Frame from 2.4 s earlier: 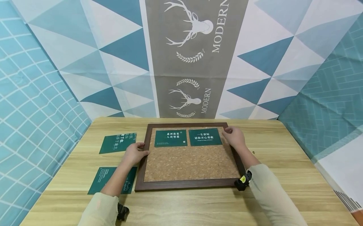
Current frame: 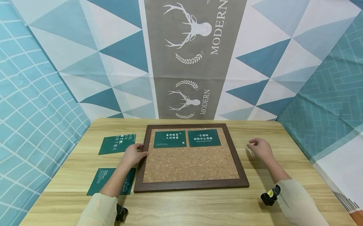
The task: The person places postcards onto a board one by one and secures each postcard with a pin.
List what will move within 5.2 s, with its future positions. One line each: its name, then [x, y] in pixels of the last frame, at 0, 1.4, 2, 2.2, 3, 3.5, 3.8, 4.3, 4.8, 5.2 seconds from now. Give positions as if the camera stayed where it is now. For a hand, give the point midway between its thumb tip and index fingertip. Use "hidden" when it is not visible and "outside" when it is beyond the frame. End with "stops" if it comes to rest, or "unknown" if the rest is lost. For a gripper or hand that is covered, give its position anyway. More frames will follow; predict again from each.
small metal push pin: hidden hidden hidden hidden hidden [246, 150] [244, 147] [240, 146] [237, 145] [235, 144]
right hand: [248, 145] [252, 154] [252, 155] [252, 155] [248, 152] [245, 149] [243, 148] [239, 146] [237, 145] [234, 144]

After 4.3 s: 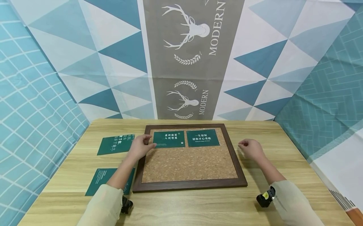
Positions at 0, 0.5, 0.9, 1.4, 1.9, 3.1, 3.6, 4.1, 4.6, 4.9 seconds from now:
small metal push pin: [238, 146] [236, 145] [233, 144] [231, 144] [229, 143] [225, 142] [223, 142] [221, 142] [219, 142] [218, 142]
left hand: [149, 140] [153, 139] [158, 139] [163, 138] [167, 138] [175, 137] [179, 136] [182, 137] [186, 138] [189, 139]
right hand: [237, 146] [235, 145] [233, 144] [230, 143] [228, 143] [223, 142] [221, 142] [219, 142] stops

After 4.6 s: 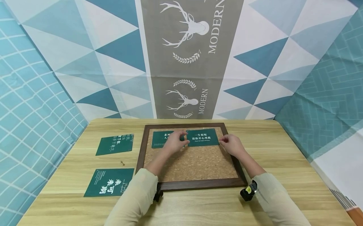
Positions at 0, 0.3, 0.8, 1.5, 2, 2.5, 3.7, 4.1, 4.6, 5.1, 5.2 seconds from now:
left hand: [186, 138] [188, 139] [192, 140] [194, 142] stops

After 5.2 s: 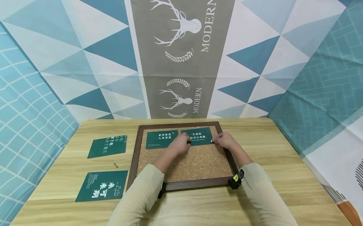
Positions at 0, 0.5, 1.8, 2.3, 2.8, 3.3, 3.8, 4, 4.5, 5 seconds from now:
left hand: [188, 144] [188, 144] [187, 144] [188, 143] [185, 141] [177, 136] [163, 133] [159, 133] [146, 131] [133, 134]
right hand: [211, 142] [213, 142] [214, 137] [217, 136] stops

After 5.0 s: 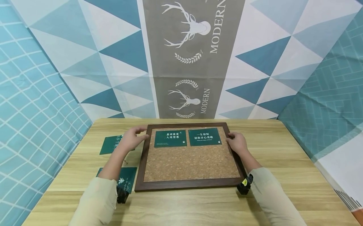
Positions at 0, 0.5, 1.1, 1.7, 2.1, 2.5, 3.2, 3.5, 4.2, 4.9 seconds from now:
green postcard with faded lettering: [113, 144] [113, 144] [113, 144] [113, 144] [113, 144] [119, 143] [119, 142] [119, 142] [118, 141] [119, 137]
left hand: [142, 132] [125, 134] [113, 138] [101, 144] [100, 144] [100, 147] [101, 149] [101, 149] [98, 148] [97, 143]

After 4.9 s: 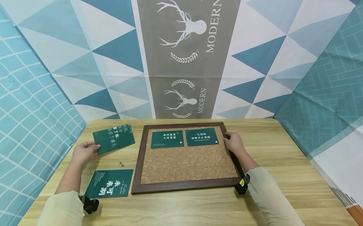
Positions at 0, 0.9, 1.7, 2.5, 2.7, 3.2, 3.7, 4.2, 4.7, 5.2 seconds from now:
green postcard with faded lettering: [114, 139] [115, 138] [124, 137] [129, 140] [131, 142] [134, 145] [138, 148] [140, 151] [145, 154] [149, 156]
left hand: [92, 145] [92, 141] [99, 139] [105, 142] [106, 143] [109, 147] [113, 150] [117, 152] [122, 154] [126, 155]

